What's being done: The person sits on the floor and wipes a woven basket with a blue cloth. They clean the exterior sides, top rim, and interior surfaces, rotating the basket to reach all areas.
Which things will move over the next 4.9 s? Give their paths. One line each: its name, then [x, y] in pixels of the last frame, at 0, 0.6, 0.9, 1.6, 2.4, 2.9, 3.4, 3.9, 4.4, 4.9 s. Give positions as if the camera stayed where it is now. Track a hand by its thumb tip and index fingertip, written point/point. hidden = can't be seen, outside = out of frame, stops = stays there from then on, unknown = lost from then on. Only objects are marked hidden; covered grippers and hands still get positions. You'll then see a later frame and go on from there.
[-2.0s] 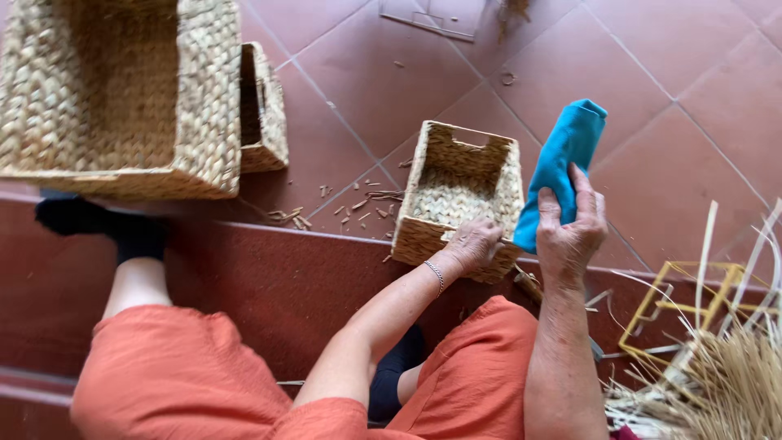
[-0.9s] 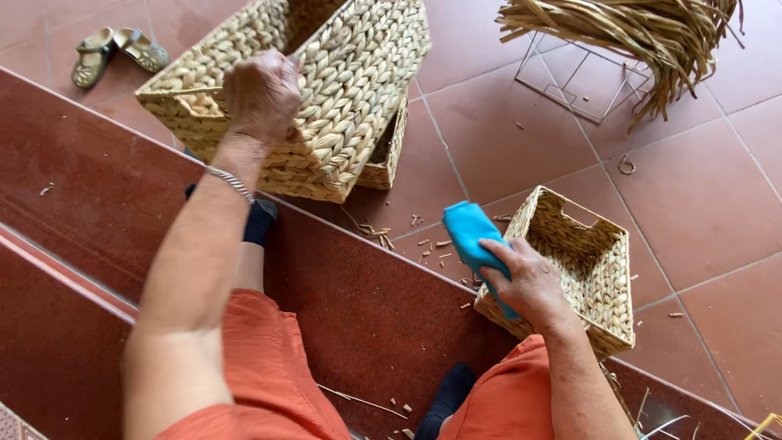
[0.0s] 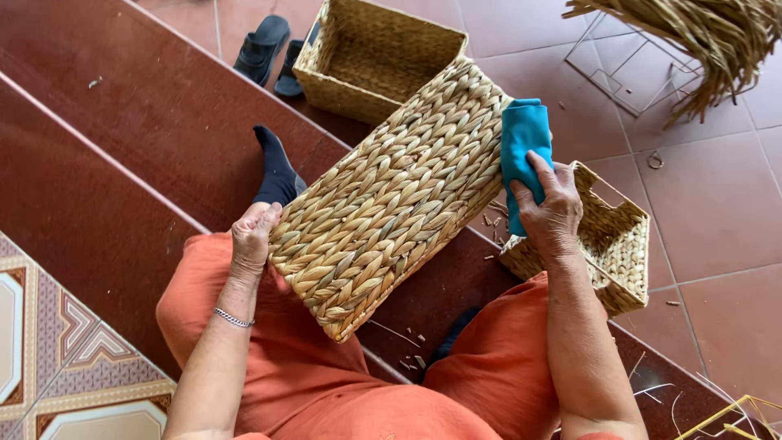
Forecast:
blue cloth: [525, 156] [430, 170] [433, 164] [426, 148] [371, 209] [513, 95] [370, 169] [307, 299] [507, 126] [444, 172]
large woven basket: [389, 198] [391, 197] [389, 194] [394, 196] [392, 185] [387, 195] [400, 194] [403, 185] [394, 206] [396, 207]
left hand: [278, 206]/[281, 220] [285, 212]/[291, 225] [286, 215]/[291, 230] [285, 214]/[291, 224] [287, 213]/[291, 219] [280, 217]/[292, 240] [284, 223]/[299, 234] [281, 223]/[292, 245] [273, 226]/[286, 235] [262, 224]/[267, 252]
right hand: [512, 183]/[530, 153] [452, 174]/[444, 158] [428, 206]/[461, 155] [444, 168]/[450, 137] [393, 266]/[383, 222] [512, 128]/[515, 106] [418, 177]/[389, 174] [359, 318]/[330, 305] [505, 164]/[495, 145] [471, 191]/[447, 181]

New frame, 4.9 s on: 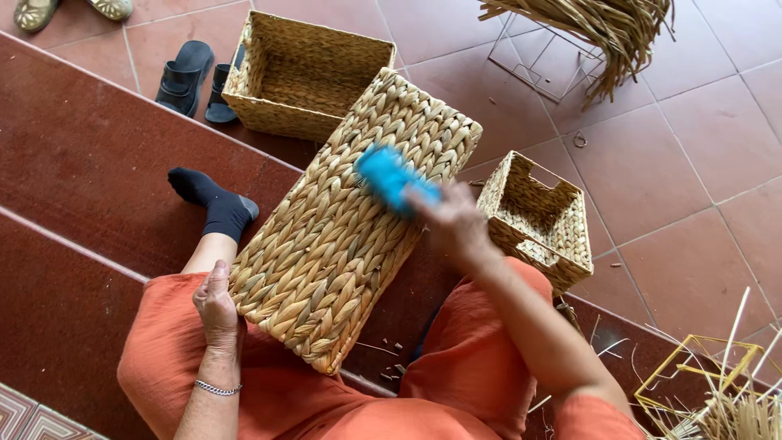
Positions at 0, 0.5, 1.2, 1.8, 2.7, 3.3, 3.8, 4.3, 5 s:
blue cloth: [395, 180] [450, 152] [448, 125] [379, 214] [482, 90] [437, 175] [320, 307] [515, 188] [531, 196]
large woven basket: [354, 220] [349, 213] [340, 224] [359, 210] [386, 233] [399, 227] [412, 228] [402, 246] [393, 229]
left hand: [218, 260]/[228, 289] [219, 255]/[233, 261] [221, 253]/[223, 240] [229, 250]/[250, 265] [286, 248]/[284, 277] [268, 240]/[271, 260] [257, 237]/[257, 265] [262, 238]/[260, 270] [267, 231]/[273, 257]
right hand: [423, 193]/[399, 187] [440, 196]/[458, 145] [449, 160]/[458, 126] [421, 235]/[394, 224] [474, 116]/[483, 87] [457, 211]/[451, 191] [374, 342]/[345, 324] [504, 195]/[502, 172] [517, 194]/[522, 182]

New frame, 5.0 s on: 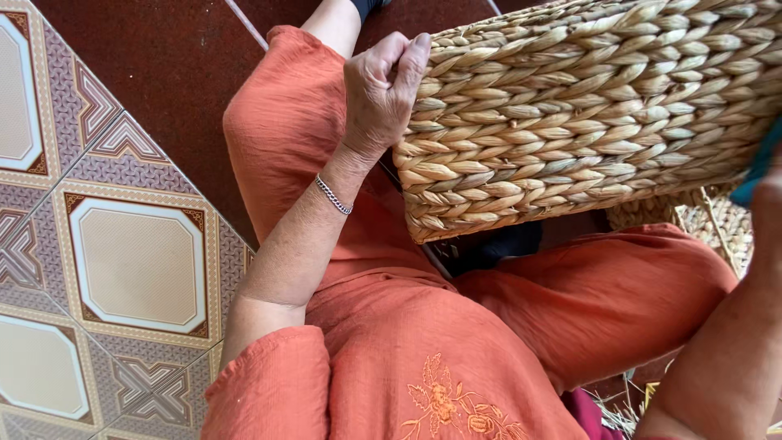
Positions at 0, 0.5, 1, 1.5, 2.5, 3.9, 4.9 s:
blue cloth: [762, 165] [422, 178] outside [555, 140] [771, 39] [508, 111] [725, 32]
large woven basket: [586, 122] [625, 93] [615, 100] [621, 90] [595, 32] [609, 19] [600, 21]
left hand: [420, 40]/[407, 80] [415, 29]/[403, 65] [407, 29]/[417, 69] [419, 25]/[395, 75] [476, 170]/[513, 130] [428, 183]/[455, 156] [432, 183]/[425, 139]
right hand: [745, 153]/[766, 140] [455, 237]/[430, 207] [731, 132]/outside [564, 194]/[561, 170] [709, 102]/[770, 56] [533, 159]/[522, 139] [685, 92]/[722, 48]

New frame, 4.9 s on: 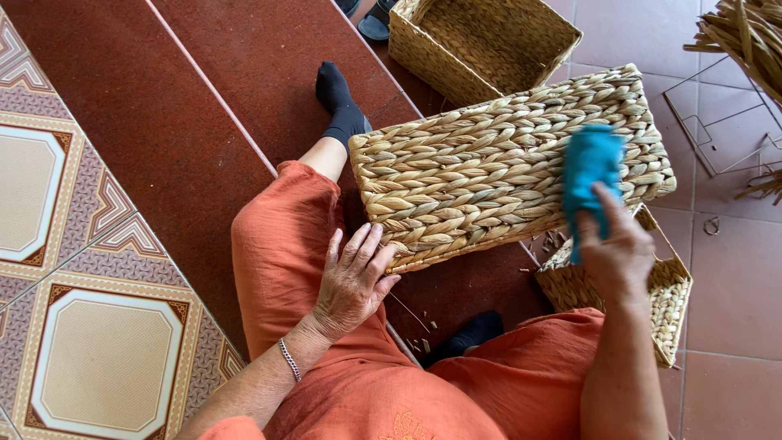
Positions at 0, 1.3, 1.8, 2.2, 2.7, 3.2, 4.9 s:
blue cloth: [591, 177] [670, 181] [781, 170] [652, 198] [352, 297] [344, 324] [412, 269]
large woven basket: [507, 169] [482, 184] [514, 176] [505, 153] [474, 194] [502, 232] [533, 244]
left hand: [399, 278]/[393, 243] [378, 248]/[351, 211] [365, 250]/[362, 221] [353, 215]/[348, 203] [334, 222]/[362, 214] [394, 116]/[391, 128] [400, 169]/[385, 199]
right hand: [577, 213]/[593, 187] [678, 188]/[685, 174] [755, 203]/outside [591, 270]/[663, 235] [390, 367]/[371, 331] [394, 384]/[364, 361] [426, 341]/[425, 310]

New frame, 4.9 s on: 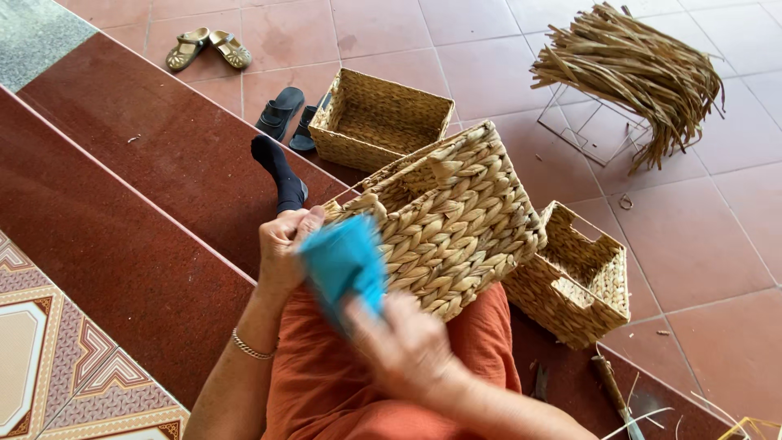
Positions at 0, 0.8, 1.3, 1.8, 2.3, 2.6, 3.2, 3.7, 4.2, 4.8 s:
blue cloth: [343, 271] [324, 338] [536, 199] [425, 173] [326, 323] [520, 188] [446, 264] [372, 313] [506, 206] [508, 152]
large woven basket: [434, 232] [421, 241] [411, 239] [421, 235] [424, 233] [415, 238] [417, 241] [420, 229] [404, 233] [407, 234]
left hand: [317, 209]/[318, 236] [308, 219]/[306, 249] [315, 212]/[311, 249] [321, 208]/[320, 233] [317, 209]/[324, 230] [320, 209]/[323, 233] [305, 211]/[298, 247] [294, 204]/[307, 212] [402, 300]/[369, 257] [413, 328]/[368, 271]
right hand: [376, 328]/[360, 296] [374, 400]/[342, 369] [515, 243]/[533, 214] [442, 221]/[449, 193] [374, 365]/[346, 338] [512, 226]/[524, 199] [463, 303]/[462, 282] [393, 366]/[386, 335] [486, 248]/[501, 214] [495, 195]/[516, 167]

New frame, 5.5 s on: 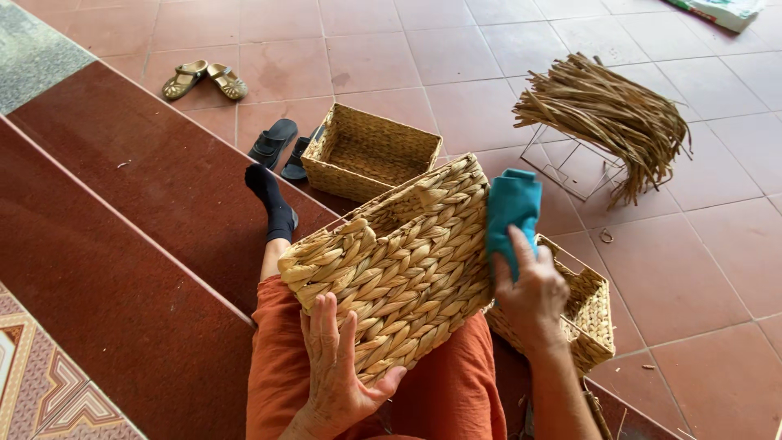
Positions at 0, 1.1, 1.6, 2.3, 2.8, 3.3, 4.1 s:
blue cloth: [512, 218] [396, 256] [467, 216] [516, 211] [491, 207] [474, 186] [411, 209]
large woven basket: [393, 271] [403, 241] [411, 222] [362, 206] [370, 233] [369, 208] [331, 217]
left hand: [401, 366]/[345, 313] [391, 340]/[344, 268] [377, 300]/[356, 214] [313, 258]/[256, 199] [308, 293]/[284, 255] [262, 261]/[287, 246] [203, 238]/[227, 223]
right hand: [494, 256]/[513, 229] [412, 301]/[409, 270] [450, 255]/[461, 227] [519, 218]/[523, 201] [501, 227]/[499, 206] [473, 221]/[477, 187] [407, 239]/[413, 213]

